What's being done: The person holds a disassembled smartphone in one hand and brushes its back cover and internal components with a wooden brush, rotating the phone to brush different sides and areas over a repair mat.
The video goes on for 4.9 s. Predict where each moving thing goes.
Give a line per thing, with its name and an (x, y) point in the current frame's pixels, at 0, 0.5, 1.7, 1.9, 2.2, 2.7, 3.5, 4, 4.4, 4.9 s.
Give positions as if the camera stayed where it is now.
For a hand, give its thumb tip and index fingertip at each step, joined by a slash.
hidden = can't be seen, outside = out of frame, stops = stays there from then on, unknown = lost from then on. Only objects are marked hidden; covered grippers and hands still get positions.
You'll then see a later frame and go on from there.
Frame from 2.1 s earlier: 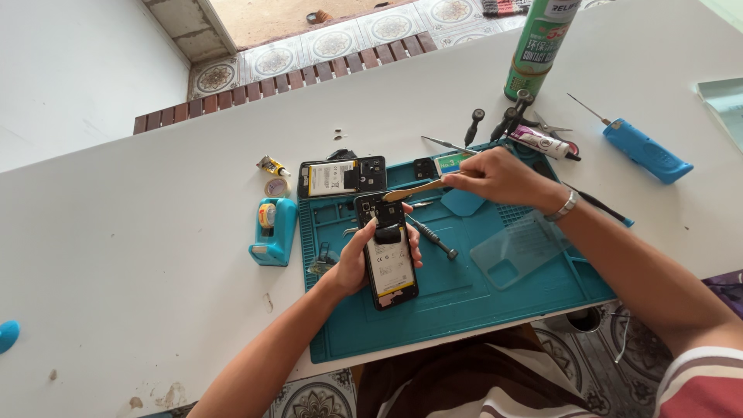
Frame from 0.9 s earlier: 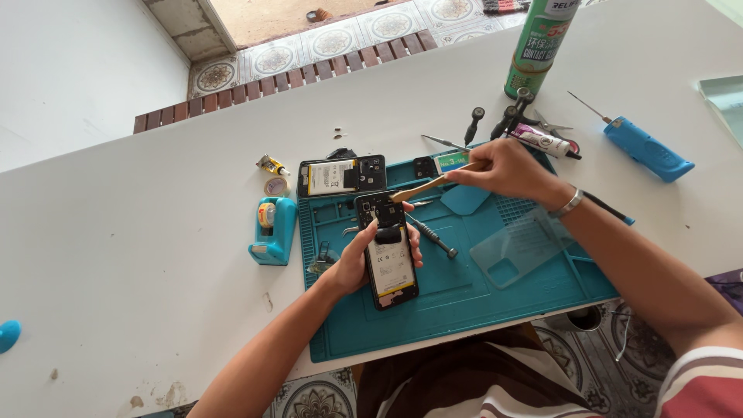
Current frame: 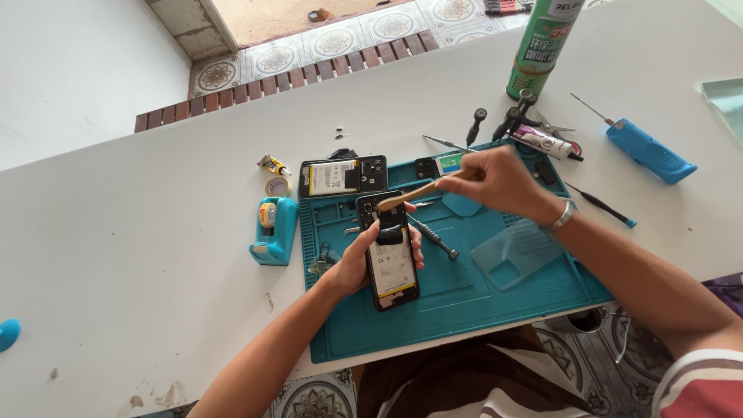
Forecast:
wooden brush: (427, 189) (428, 189) (443, 189) (424, 198) (439, 193) (438, 194) (430, 189) (427, 186) (420, 201) (419, 210)
left hand: (376, 225)/(412, 210) (376, 224)/(411, 209) (378, 220)/(414, 238) (378, 226)/(413, 214) (378, 223)/(411, 236) (379, 224)/(413, 235) (377, 226)/(411, 211) stops
right hand: (444, 187)/(470, 192) (445, 187)/(471, 192) (457, 184)/(494, 190) (439, 194)/(474, 198) (451, 190)/(488, 195) (449, 191)/(485, 196) (444, 185)/(477, 195) (442, 184)/(472, 199) (434, 198)/(471, 207) (432, 207)/(473, 212)

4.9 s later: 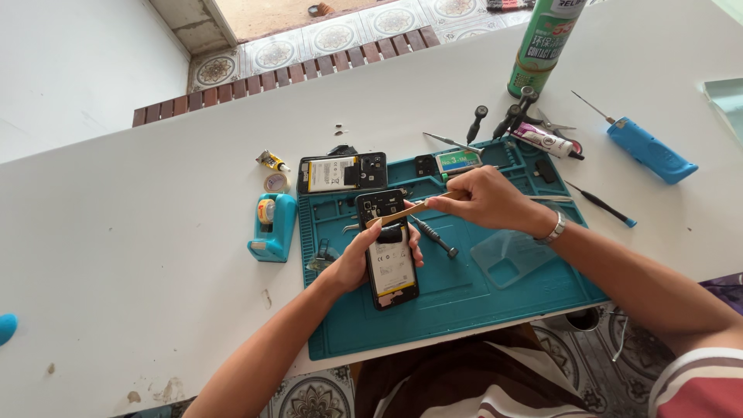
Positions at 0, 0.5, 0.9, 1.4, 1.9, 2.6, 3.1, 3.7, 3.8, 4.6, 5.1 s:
wooden brush: (418, 208) (418, 209) (419, 202) (420, 207) (430, 207) (435, 186) (434, 186) (441, 176) (433, 186) (441, 168) (427, 197)
right hand: (431, 205)/(473, 210) (432, 209)/(472, 214) (436, 202)/(464, 214) (436, 207)/(471, 212) (444, 206)/(480, 208) (453, 181)/(483, 191) (450, 184)/(479, 195) (449, 172)/(489, 187) (446, 184)/(471, 198) (454, 166)/(487, 185) (440, 195)/(474, 203)

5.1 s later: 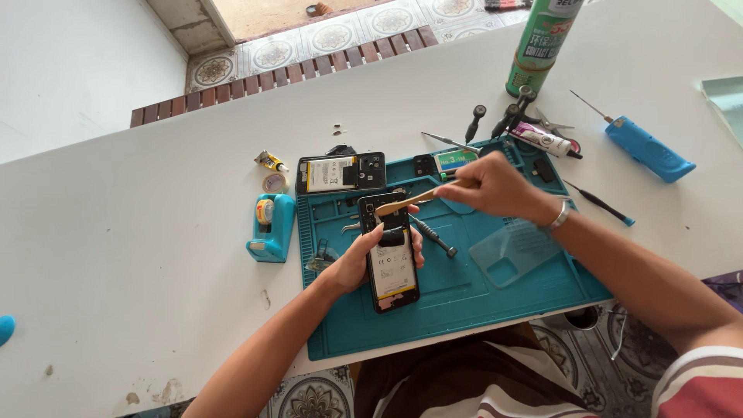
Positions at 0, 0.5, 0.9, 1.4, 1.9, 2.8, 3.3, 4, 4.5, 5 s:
disassembled black smartphone: (389, 252) (390, 253) (384, 249) (386, 256) (372, 258) stops
wooden brush: (426, 196) (419, 216) (412, 250) (418, 264) (411, 227) (419, 264) (407, 250) (404, 276) (405, 278) (402, 266)
left hand: (380, 227)/(416, 212) (367, 214)/(414, 208) (343, 205)/(412, 206) (362, 209)/(404, 218) (355, 213)/(374, 218) (360, 203)/(372, 217) (360, 202)/(371, 215) (358, 205)/(373, 216) stops
right hand: (439, 194)/(473, 202) (435, 215)/(471, 216) (430, 245)/(466, 234) (438, 256)/(474, 236) (432, 226)/(472, 220) (435, 266)/(477, 241) (428, 248)/(469, 236) (425, 273)/(463, 256) (425, 273)/(468, 251) (425, 262)/(460, 249)

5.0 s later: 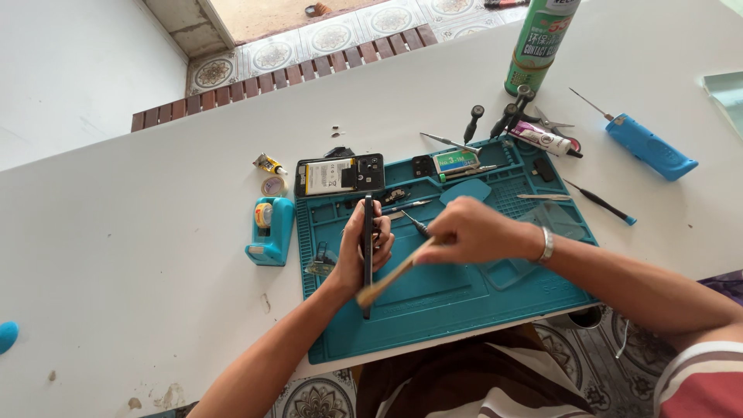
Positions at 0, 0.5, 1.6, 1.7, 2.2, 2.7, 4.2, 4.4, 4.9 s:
disassembled black smartphone: (368, 255) (366, 257) (368, 231) (363, 232) (338, 223) (329, 217) (322, 214) (324, 215) (334, 218)
wooden brush: (403, 267) (401, 258) (405, 223) (403, 233) (399, 254) (401, 247) (421, 205) (401, 245) (405, 236)
left hand: (356, 207)/(378, 216) (357, 207)/(381, 217) (322, 201)/(375, 185) (318, 203)/(369, 179) (269, 214)/(334, 175) (264, 212)/(326, 182) (253, 207)/(318, 176) (260, 209)/(322, 178) (276, 207)/(334, 183)
right hand: (426, 263)/(461, 250) (421, 255)/(461, 242) (423, 224)/(460, 230) (422, 237)/(459, 240) (417, 258)/(462, 252) (420, 250)/(455, 249) (435, 213)/(456, 211) (422, 251)/(465, 244) (421, 245)/(458, 242)

